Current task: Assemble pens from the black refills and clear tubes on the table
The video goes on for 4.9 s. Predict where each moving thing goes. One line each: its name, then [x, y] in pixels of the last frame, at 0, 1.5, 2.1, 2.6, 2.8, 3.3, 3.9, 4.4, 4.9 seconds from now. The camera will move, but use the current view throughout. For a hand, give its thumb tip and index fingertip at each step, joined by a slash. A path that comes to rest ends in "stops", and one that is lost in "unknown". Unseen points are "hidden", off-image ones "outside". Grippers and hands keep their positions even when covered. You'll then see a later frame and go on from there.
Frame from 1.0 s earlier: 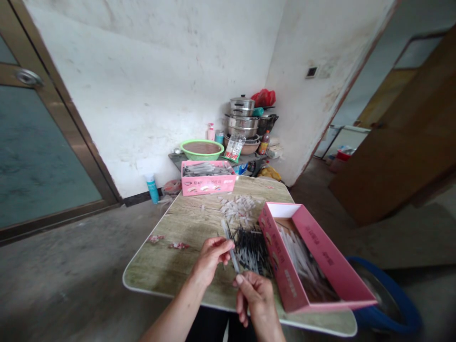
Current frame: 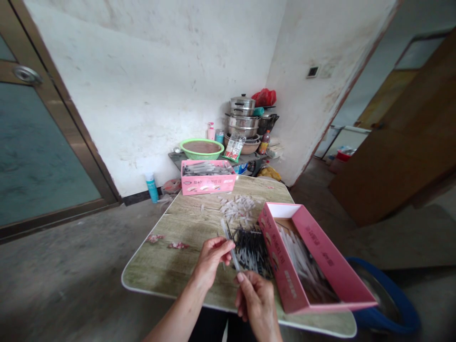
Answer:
clear pen tube: [232, 251] [233, 252] [226, 243] [226, 244] [198, 223] [213, 232] [234, 248] [237, 250] [231, 261]
left hand: [233, 243]/[233, 247] [232, 240]/[233, 246] [227, 237]/[228, 239] [223, 234]/[225, 235] [204, 223]/[203, 223] [217, 232]/[218, 231] [235, 246]/[240, 244] [241, 253]/[245, 254] [225, 238]/[230, 239]
right hand: [240, 274]/[238, 291] [239, 276]/[244, 290] [267, 267]/[258, 269] [249, 276]/[244, 290] [257, 285]/[255, 302] [314, 279]/[311, 284] [258, 262]/[252, 268] [245, 277]/[240, 291] [244, 282]/[233, 302]

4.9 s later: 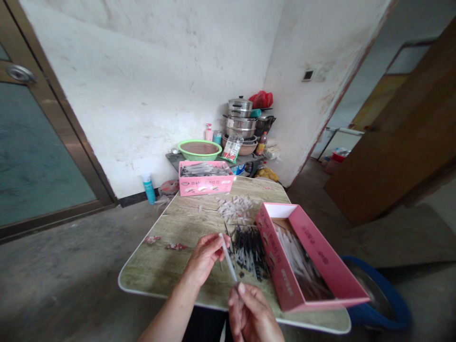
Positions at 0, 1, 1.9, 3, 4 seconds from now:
clear pen tube: [229, 260] [231, 264] [232, 263] [228, 278] [237, 255]
left hand: [223, 238]/[227, 239] [224, 239]/[224, 242] [226, 239]/[226, 243] [225, 251]/[226, 257] [232, 233]/[233, 238]
right hand: [241, 281]/[231, 302] [238, 292]/[240, 309] [241, 284]/[233, 301] [237, 308]/[235, 320] [246, 273]/[235, 285]

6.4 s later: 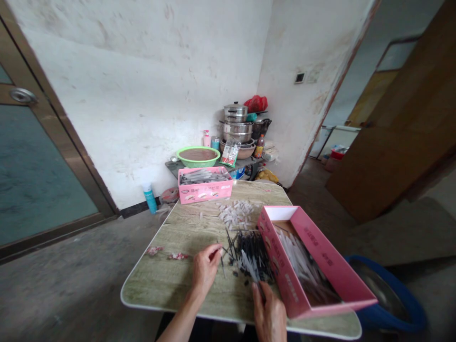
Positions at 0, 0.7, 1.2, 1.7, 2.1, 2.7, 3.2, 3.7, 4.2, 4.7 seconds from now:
clear pen tube: [249, 268] [250, 270] [228, 256] [213, 245] [211, 245] [209, 245] [218, 254] [212, 249] [214, 249] [226, 255]
black pen refill: hidden hidden hidden hidden [240, 268] [234, 273] [229, 277] hidden hidden hidden
left hand: [223, 251]/[223, 248] [229, 247]/[230, 251] [224, 248]/[227, 250] [212, 242]/[214, 242] [209, 242]/[212, 241] [206, 241]/[207, 239] [216, 247]/[218, 247] [212, 245]/[213, 244] [214, 246]/[215, 244] [220, 249]/[222, 248]
right hand: [256, 284]/[254, 287] [260, 287]/[255, 286] [238, 273]/[239, 271] [244, 268]/[244, 276] [246, 280]/[244, 292] unknown

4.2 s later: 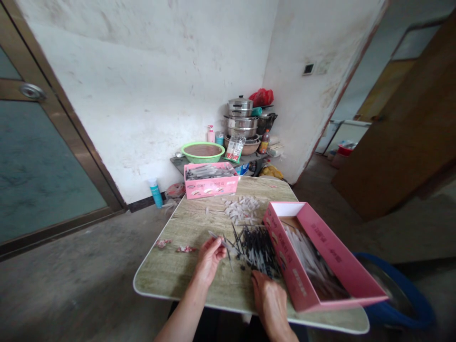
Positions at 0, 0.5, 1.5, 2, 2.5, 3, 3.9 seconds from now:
clear pen tube: [222, 243] [234, 250] [239, 254] stops
left hand: [222, 240]/[222, 239] [228, 243]/[230, 242] [237, 250]/[238, 250] stops
right hand: [258, 278]/[252, 283] [261, 271]/[259, 270] [261, 275]/[261, 273] [263, 272]/[261, 275] [265, 272]/[261, 281] [270, 271]/[262, 283] [264, 271]/[261, 279]

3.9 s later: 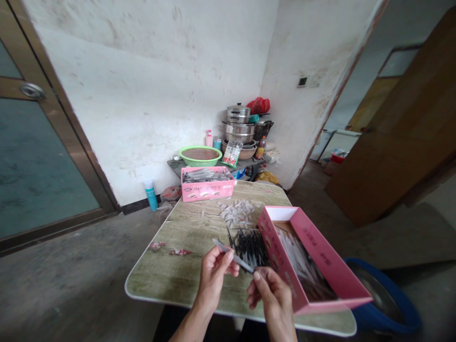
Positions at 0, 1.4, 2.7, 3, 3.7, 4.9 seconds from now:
clear pen tube: [234, 256] [237, 259] [243, 258] [240, 259] [235, 263] [234, 267]
small clear pen cap: [202, 213] [202, 213] hidden hidden [224, 240] [226, 246]
left hand: [232, 253]/[233, 253] [235, 253]/[236, 253] [204, 216]/[205, 214] unknown
right hand: [256, 273]/[254, 281] [258, 269]/[250, 287] [254, 276]/[250, 288] [251, 277]/[249, 293] [244, 284]/[243, 297] [243, 288]/[243, 303]

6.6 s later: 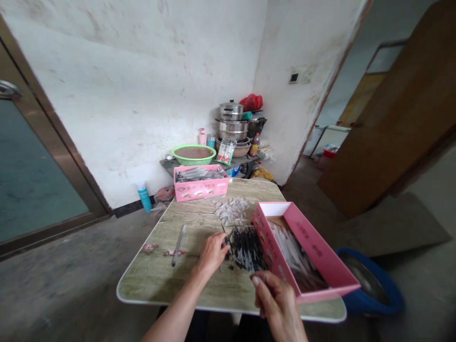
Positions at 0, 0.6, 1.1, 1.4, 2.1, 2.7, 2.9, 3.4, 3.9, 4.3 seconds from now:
clear pen tube: hidden hidden [292, 238] [262, 249] [267, 234] [272, 221] [271, 224] [269, 225] [247, 241] [235, 277]
black pen refill: hidden [226, 242] [230, 246] [222, 236] [209, 230] [247, 271] [246, 271] [246, 271] [243, 275] hidden
left hand: [229, 247]/[233, 237] [227, 243]/[229, 236] [233, 247]/[232, 242] [224, 237]/[222, 232] [213, 235]/[212, 230] [249, 279]/[251, 273] [249, 280]/[251, 274] [249, 280]/[251, 274] [248, 267]/[244, 245] [232, 250]/[237, 249]
right hand: [256, 278]/[252, 287] [299, 251]/[295, 248] [304, 245]/[300, 246] [275, 270]/[277, 281] unknown

